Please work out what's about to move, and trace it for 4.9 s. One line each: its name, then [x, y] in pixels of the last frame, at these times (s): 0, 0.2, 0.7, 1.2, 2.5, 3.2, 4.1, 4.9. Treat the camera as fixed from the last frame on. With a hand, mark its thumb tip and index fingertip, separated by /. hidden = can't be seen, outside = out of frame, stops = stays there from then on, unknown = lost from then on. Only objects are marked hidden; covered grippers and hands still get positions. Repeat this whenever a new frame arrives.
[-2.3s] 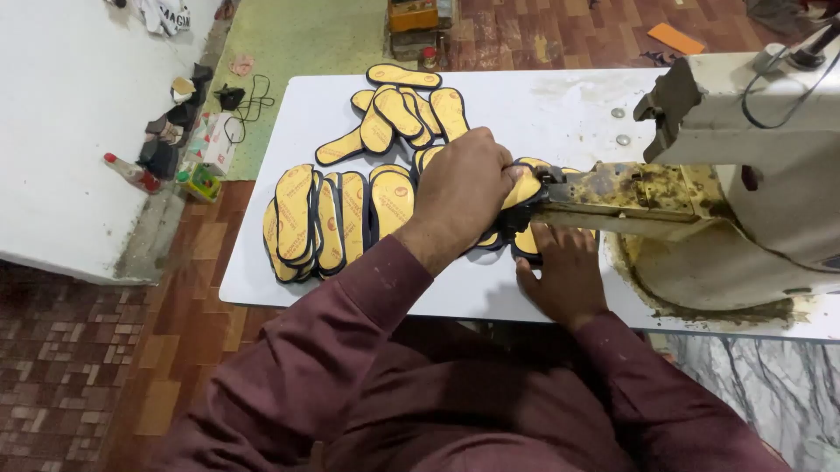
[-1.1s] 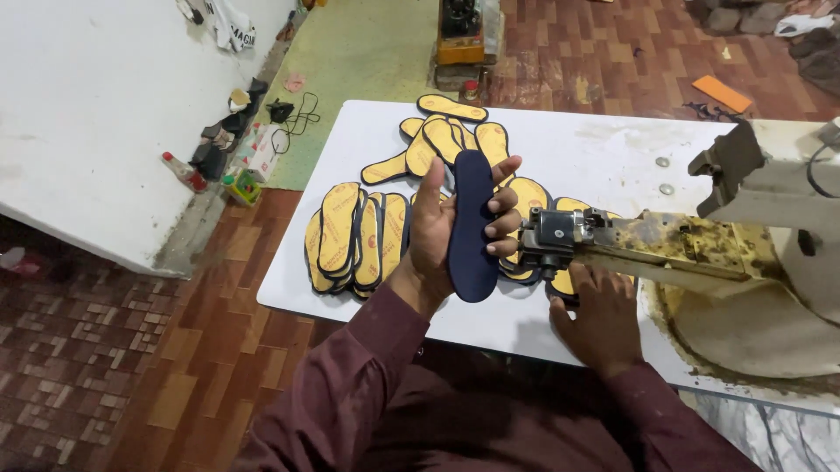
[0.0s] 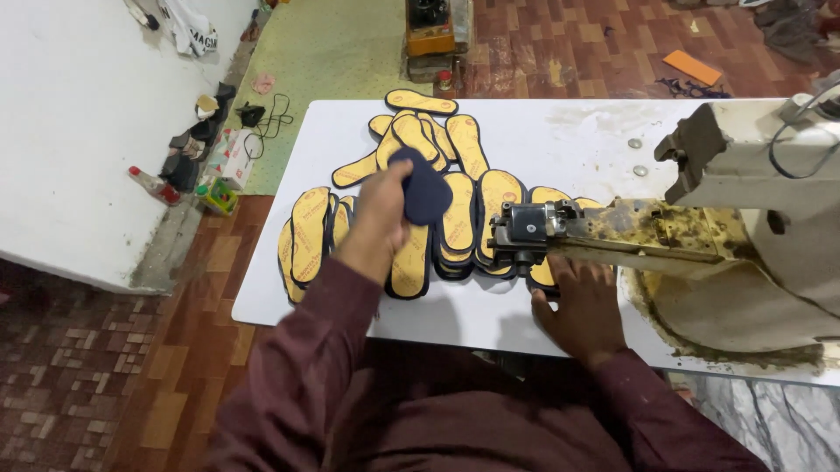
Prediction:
yellow and navy insole: [421, 186] [398, 150] [384, 157] stops
yellow and navy insole: [308, 233] [308, 233] [311, 227] [328, 232] [558, 283] [578, 272] [485, 267] [544, 311]
left hand: [411, 164]/[412, 169] [384, 124]/[350, 129] [347, 225]/[302, 209] [352, 221]/[315, 193] [507, 308]/[513, 297] [508, 312]/[510, 313] [478, 274]/[486, 244] [528, 354]/[516, 298]
right hand: [538, 294]/[552, 258] [540, 290]/[555, 255] [536, 296]/[554, 262] [537, 294]/[550, 269] [550, 317]/[552, 289] [572, 305]/[570, 282] [592, 301]/[565, 312] [559, 315]/[558, 344]

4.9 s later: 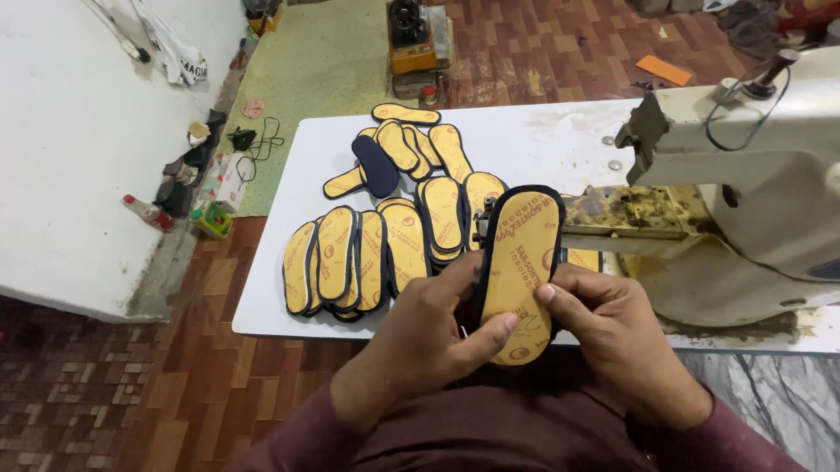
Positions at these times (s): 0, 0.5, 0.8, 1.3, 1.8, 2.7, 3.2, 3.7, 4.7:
yellow and navy insole: [521, 275] [513, 212] [519, 218] [514, 209] [502, 189] [459, 201] [471, 211] [483, 242] [515, 214]
left hand: [513, 322]/[500, 276] [505, 211]/[494, 195] [514, 218]/[499, 201] [519, 212]/[502, 204] [503, 182]/[479, 201] [488, 208]/[469, 228] [510, 201]/[506, 191] [515, 202]/[490, 200] [518, 216]/[490, 197]
right hand: [541, 290]/[544, 318] [543, 281]/[557, 294] [527, 275]/[547, 271] [518, 283]/[544, 274] [522, 287]/[536, 251] [525, 291]/[543, 267] [527, 288]/[541, 251] [525, 289]/[536, 251] [522, 284]/[546, 271]

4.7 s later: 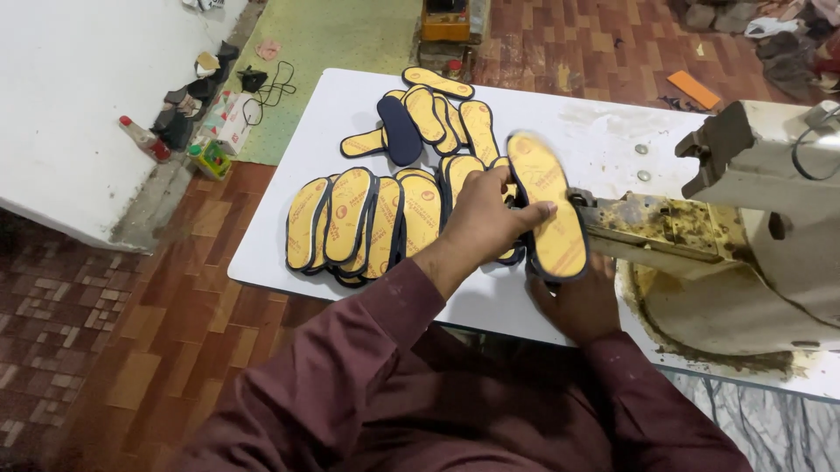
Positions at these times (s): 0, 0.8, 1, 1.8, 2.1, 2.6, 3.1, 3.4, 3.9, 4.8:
yellow and navy insole: [547, 206] [517, 158] [496, 176] [510, 201] [499, 199] [553, 255] [551, 217] [491, 175] [446, 289] [476, 316]
left hand: [552, 208]/[522, 184] [522, 164]/[497, 173] [513, 185]/[491, 201] [558, 193]/[562, 185] [553, 191]/[548, 190] [553, 214]/[522, 210] [540, 199]/[522, 175] [475, 167]/[488, 159] [393, 182]/[437, 267] [516, 284]/[519, 271]
right hand: [531, 278]/[557, 269] [536, 282]/[554, 250] [536, 284]/[554, 259] [536, 283]/[553, 248] [533, 285]/[552, 251] [549, 288]/[562, 245] [531, 288]/[557, 265] [551, 283]/[556, 264] [537, 281]/[541, 284] [554, 272]/[552, 268]

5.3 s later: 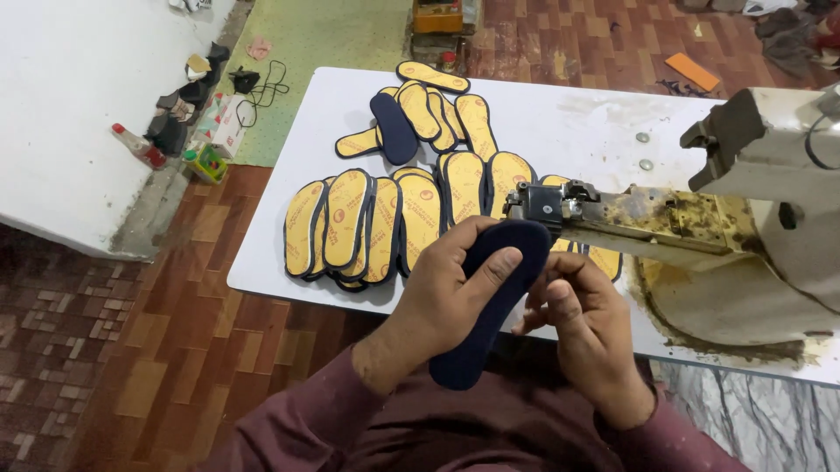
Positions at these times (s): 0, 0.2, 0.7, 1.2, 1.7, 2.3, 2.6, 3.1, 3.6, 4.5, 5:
yellow and navy insole: [491, 302] [465, 267] [405, 95] [376, 131] stops
yellow and navy insole: [345, 218] [345, 218] [346, 212] [346, 207] [484, 319] [506, 256] [548, 293] [553, 258] [557, 196] [552, 183] [512, 172]
left hand: [513, 251]/[511, 238] [475, 205]/[478, 202] [379, 76]/[385, 84] [365, 200]/[325, 172] [461, 357]/[537, 282] [506, 277]/[507, 249] [544, 328]/[550, 287] [536, 283]/[545, 235] [546, 197]/[536, 179] [551, 190]/[537, 184] [526, 184]/[498, 203]
right hand: [557, 289]/[534, 271] [526, 288]/[523, 300] [513, 297]/[529, 310] [508, 299]/[526, 311] [536, 298]/[505, 288] [553, 301]/[539, 299] [573, 309]/[529, 307] [589, 271]/[542, 287] [510, 284]/[510, 255] [512, 281]/[516, 265] [516, 280]/[519, 266]

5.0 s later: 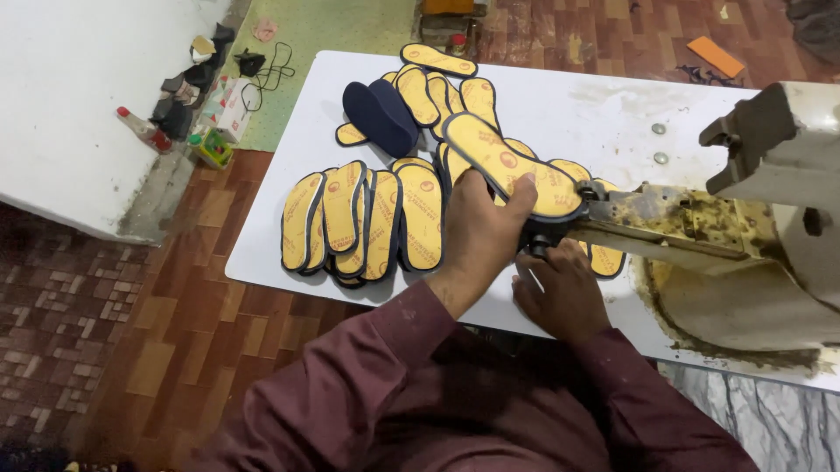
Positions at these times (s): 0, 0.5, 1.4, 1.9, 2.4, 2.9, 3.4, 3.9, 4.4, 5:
yellow and navy insole: [513, 168] [505, 189] [533, 226] [553, 228] [550, 180] [514, 171] [507, 176] [539, 178] [533, 188] [529, 229]
left hand: [528, 180]/[500, 198] [527, 188]/[428, 118] [554, 190]/[533, 184] [558, 212]/[520, 177] [560, 186]/[545, 183] [536, 183]/[508, 195] [542, 183]/[458, 163] [561, 187]/[571, 175] [566, 186]/[573, 178] [567, 184]/[524, 204]
right hand: [518, 277]/[522, 262] [523, 278]/[523, 262] [518, 279]/[524, 264] [521, 276]/[518, 259] [515, 278]/[520, 262] [527, 276]/[524, 254] [515, 279]/[532, 266] [515, 277]/[536, 258] [512, 277]/[536, 258] [515, 276]/[534, 247]

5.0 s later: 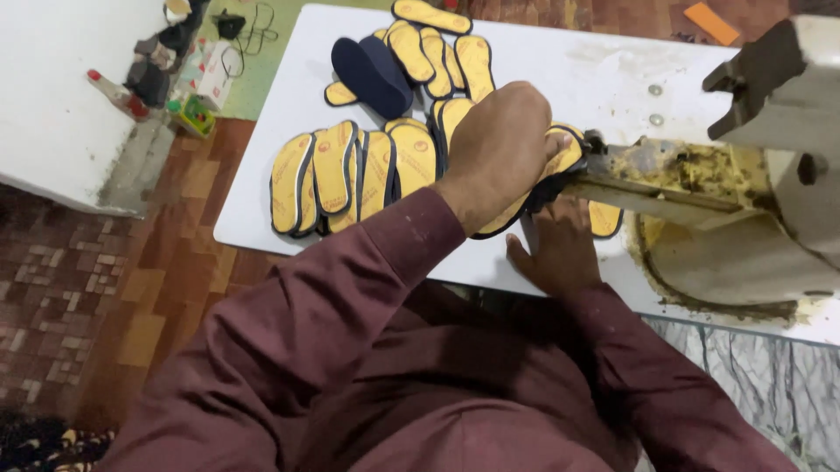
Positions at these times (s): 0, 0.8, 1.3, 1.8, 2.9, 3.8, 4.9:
yellow and navy insole: [532, 177] [564, 166] [466, 48] [412, 44] stops
yellow and navy insole: [333, 168] [333, 168] [333, 168] [340, 128] [491, 265] [557, 293] [584, 236]
left hand: [567, 137]/[524, 157] [564, 153]/[533, 118] [453, 45]/[449, 53] [368, 133]/[330, 115] [505, 273]/[526, 271] [520, 237]/[502, 166] [547, 256]/[536, 226]
right hand: [510, 237]/[530, 208] [510, 238]/[518, 202] [512, 238]/[536, 218] [514, 238]/[540, 242] [521, 242]/[486, 247] [523, 283]/[495, 249] [562, 236]/[551, 255]

